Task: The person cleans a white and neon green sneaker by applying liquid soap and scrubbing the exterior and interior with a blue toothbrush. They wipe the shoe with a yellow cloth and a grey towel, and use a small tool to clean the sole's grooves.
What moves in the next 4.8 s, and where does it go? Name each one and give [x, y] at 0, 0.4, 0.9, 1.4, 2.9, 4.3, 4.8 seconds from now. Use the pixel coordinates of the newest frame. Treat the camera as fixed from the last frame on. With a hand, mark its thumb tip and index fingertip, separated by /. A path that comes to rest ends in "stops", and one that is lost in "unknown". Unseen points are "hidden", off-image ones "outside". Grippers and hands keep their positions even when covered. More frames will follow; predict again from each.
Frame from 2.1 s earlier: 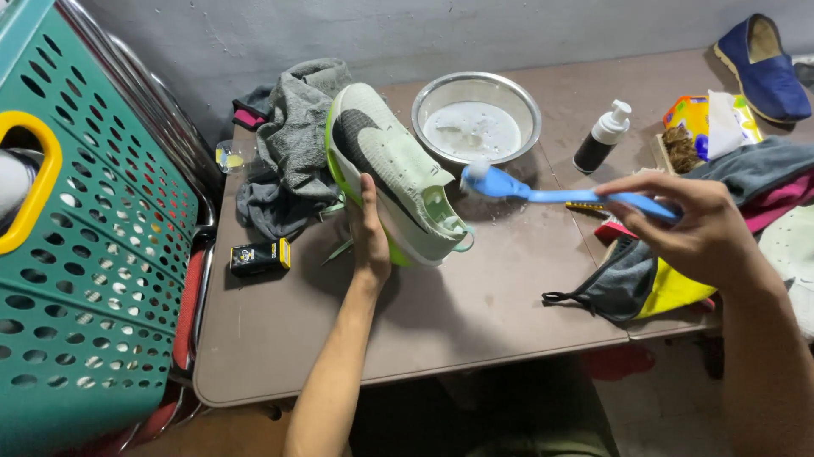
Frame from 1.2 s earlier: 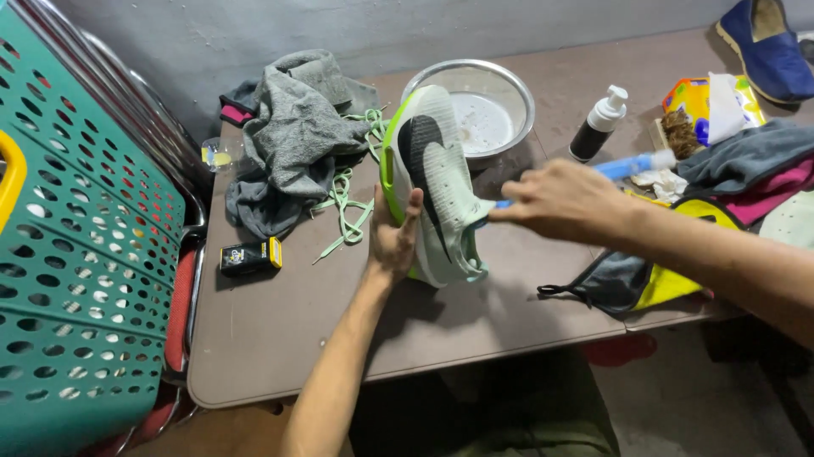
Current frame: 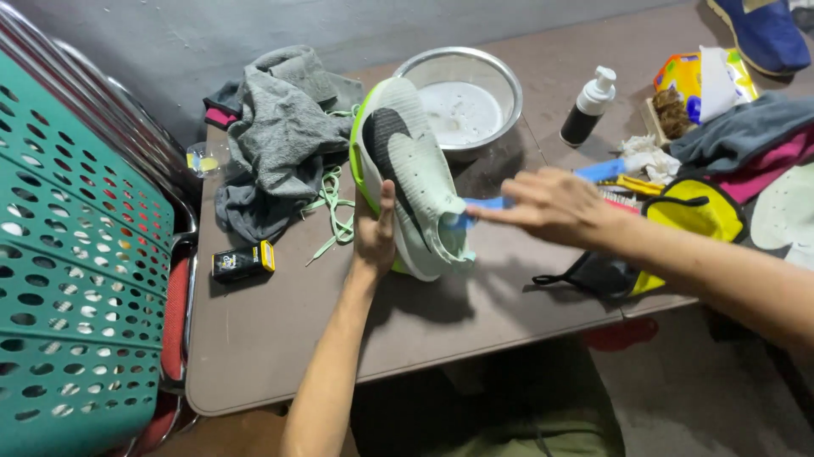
white and neon green sneaker: [406, 179] [408, 184] [420, 182] [421, 183] [414, 180] [426, 183] [426, 180]
blue long-handled brush: [541, 193] [551, 178] [539, 175] [528, 176] [554, 262] [535, 256] [535, 271]
left hand: [390, 179]/[370, 160] [399, 180]/[376, 158] [411, 185]/[393, 158] [415, 192]/[399, 173] [404, 182]/[386, 176] [419, 200]/[403, 191] [418, 196]/[404, 189]
right hand: [512, 210]/[482, 214] [520, 193]/[487, 197] [502, 199]/[481, 211] [495, 201]/[493, 216] [524, 264]/[477, 245] [471, 264]/[464, 262] [489, 273]/[475, 271]

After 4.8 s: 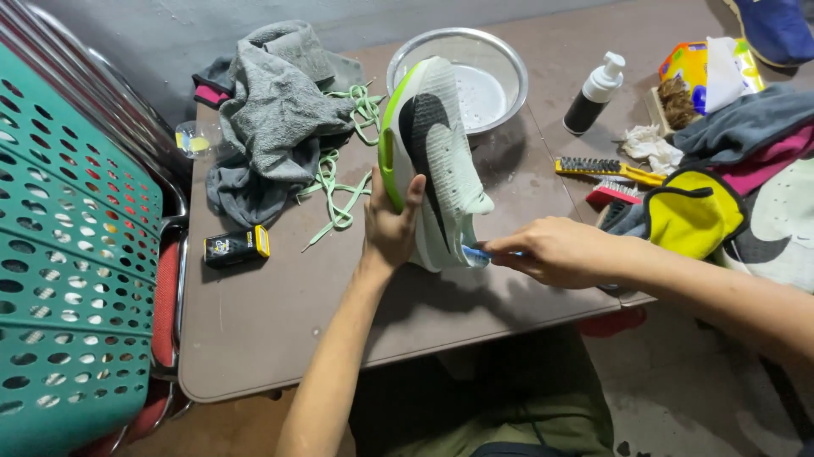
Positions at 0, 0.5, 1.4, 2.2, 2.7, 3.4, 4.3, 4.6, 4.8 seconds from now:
white and neon green sneaker: [430, 165] [427, 168] [433, 169] [433, 168] [404, 164] [416, 162] [420, 164] [429, 170] [414, 165]
blue long-handled brush: [541, 259] [539, 251] [545, 259] [553, 242] [609, 164] [490, 103] stops
yellow and grey cloth: [674, 222] [674, 222] [674, 222] [674, 222] [674, 222] [674, 222] [670, 214] [534, 233] [499, 226]
left hand: [422, 181]/[406, 174] [419, 182]/[387, 148] [425, 187]/[404, 164] [427, 185]/[408, 167] [382, 170]/[356, 154] [393, 178]/[378, 154] [406, 179]/[380, 152] [428, 197]/[403, 179] [413, 187]/[385, 174]
right hand: [494, 261]/[478, 258] [482, 254]/[465, 257] [489, 262]/[489, 267] [489, 235]/[458, 230] [540, 180]/[522, 168] [623, 210]/[660, 231] [694, 210]/[667, 188] [501, 211]/[483, 205] [475, 224]/[459, 214]

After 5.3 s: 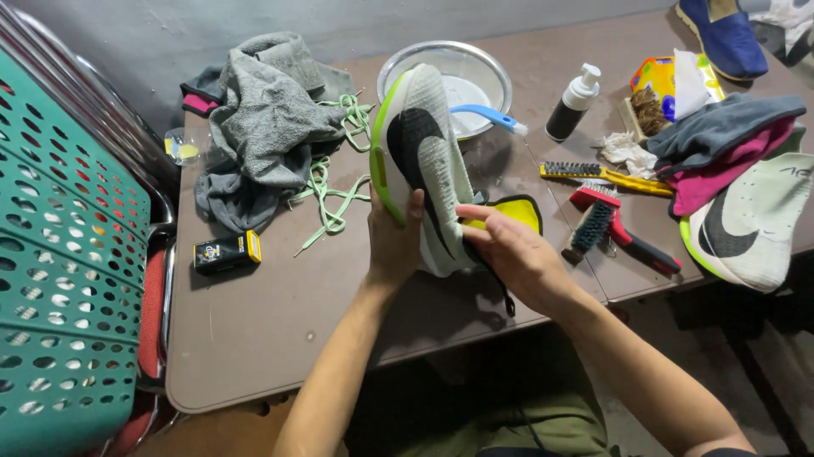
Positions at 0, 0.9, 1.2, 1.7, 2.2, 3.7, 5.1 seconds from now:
white and neon green sneaker: [418, 169] [402, 170] [399, 169] [402, 167] [415, 165] [357, 157] [391, 172]
yellow and grey cloth: [505, 231] [510, 214] [537, 200] [548, 241] [475, 263] [502, 249] [529, 261]
left hand: [420, 183]/[398, 175] [394, 181]/[369, 158] [389, 177]/[364, 151] [393, 179]/[364, 150] [407, 185]/[385, 172] [331, 198]/[323, 155] [339, 178]/[385, 158]
right hand: [489, 224]/[454, 206] [504, 243]/[515, 195] [586, 178]/[590, 154] [555, 211]/[551, 197] [488, 205]/[495, 193] [542, 194]/[525, 187] [472, 186]/[469, 141]

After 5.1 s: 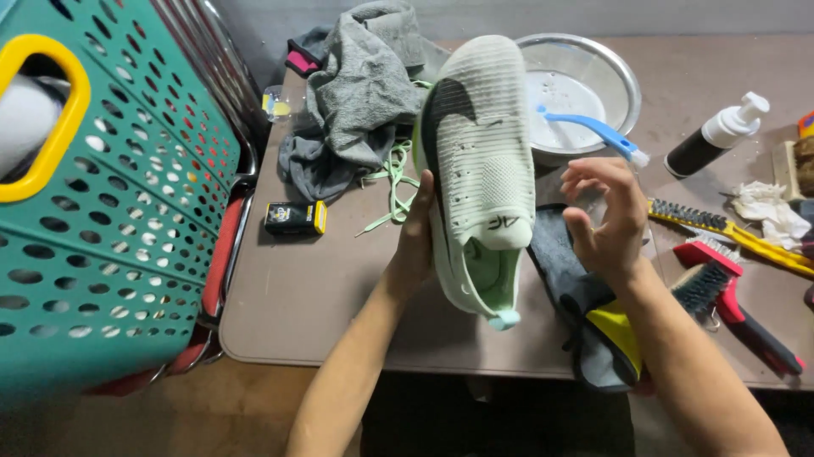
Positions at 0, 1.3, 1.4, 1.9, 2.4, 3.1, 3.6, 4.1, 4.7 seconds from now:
white and neon green sneaker: [476, 175] [553, 232] [566, 276] [556, 272] [548, 268] [528, 251] stops
blue long-handled brush: [593, 126] [593, 126] [593, 126] [591, 120] [583, 108] [605, 125] [638, 73] [634, 109] [592, 172]
left hand: [419, 170]/[473, 158] [454, 316]/[518, 180] [437, 249]/[541, 210] [540, 244]/[539, 216] [521, 218]/[525, 220] [509, 201]/[515, 201] [502, 203]/[508, 199] [532, 233]/[516, 199] [532, 235]/[517, 200]
right hand: [566, 215]/[577, 162] [623, 185]/[616, 171] [612, 199]/[603, 192] [578, 119]/[583, 107] [612, 112]/[595, 108] [622, 132]/[613, 127] [664, 98]/[661, 75] [680, 96]/[656, 110] [619, 137]/[623, 172]

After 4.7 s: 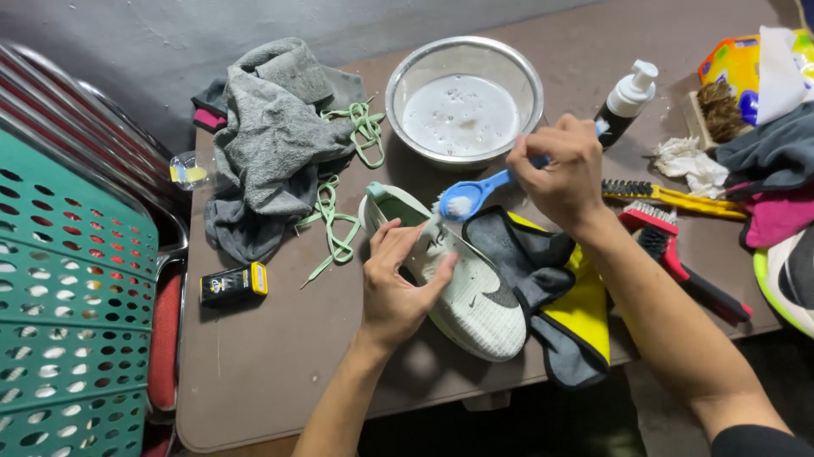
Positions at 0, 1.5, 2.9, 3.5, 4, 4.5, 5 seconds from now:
white and neon green sneaker: [450, 274] [447, 289] [419, 323] [491, 383] [468, 453] outside [467, 322]
blue long-handled brush: [509, 175] [515, 122] stops
yellow and grey cloth: [549, 286] [549, 305] outside outside [627, 388] outside outside
left hand: [456, 260]/[433, 228] [451, 260]/[411, 203] [401, 411]/[378, 322] [465, 451]/[509, 398] outside/[516, 454] outside [388, 387]/[356, 332]
right hand: [520, 140]/[533, 172] [524, 234]/[534, 218] [441, 271]/[475, 291] [581, 293]/[590, 305] [570, 234]/[589, 213] [576, 353]/[514, 367] [618, 336]/[550, 281]

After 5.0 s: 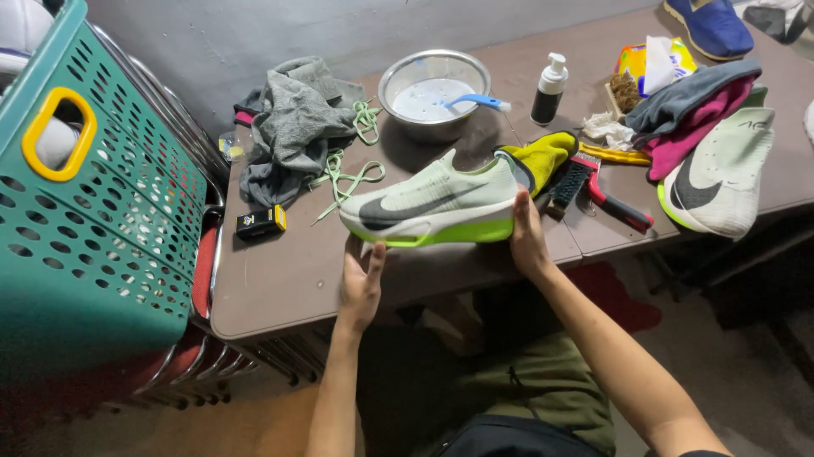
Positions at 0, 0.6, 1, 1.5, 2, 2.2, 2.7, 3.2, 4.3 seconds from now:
white and neon green sneaker: [435, 206] [437, 211] [436, 209] [434, 209] [455, 228] [455, 229] [453, 228] [440, 220] [413, 238]
left hand: [379, 256]/[357, 235] [384, 248]/[357, 218] [383, 247]/[351, 221] [392, 255]/[349, 215] [416, 283]/[359, 219] [415, 283]/[360, 217] [416, 284]/[359, 216] [387, 249]/[361, 211] [364, 233]/[406, 204]
right hand: [530, 190]/[492, 176] [525, 199]/[500, 181] [527, 193]/[503, 185] [527, 191]/[502, 181] [560, 194]/[517, 174] [543, 188]/[509, 173] [552, 196]/[509, 181] [519, 233]/[504, 191] [549, 81]/[566, 53]

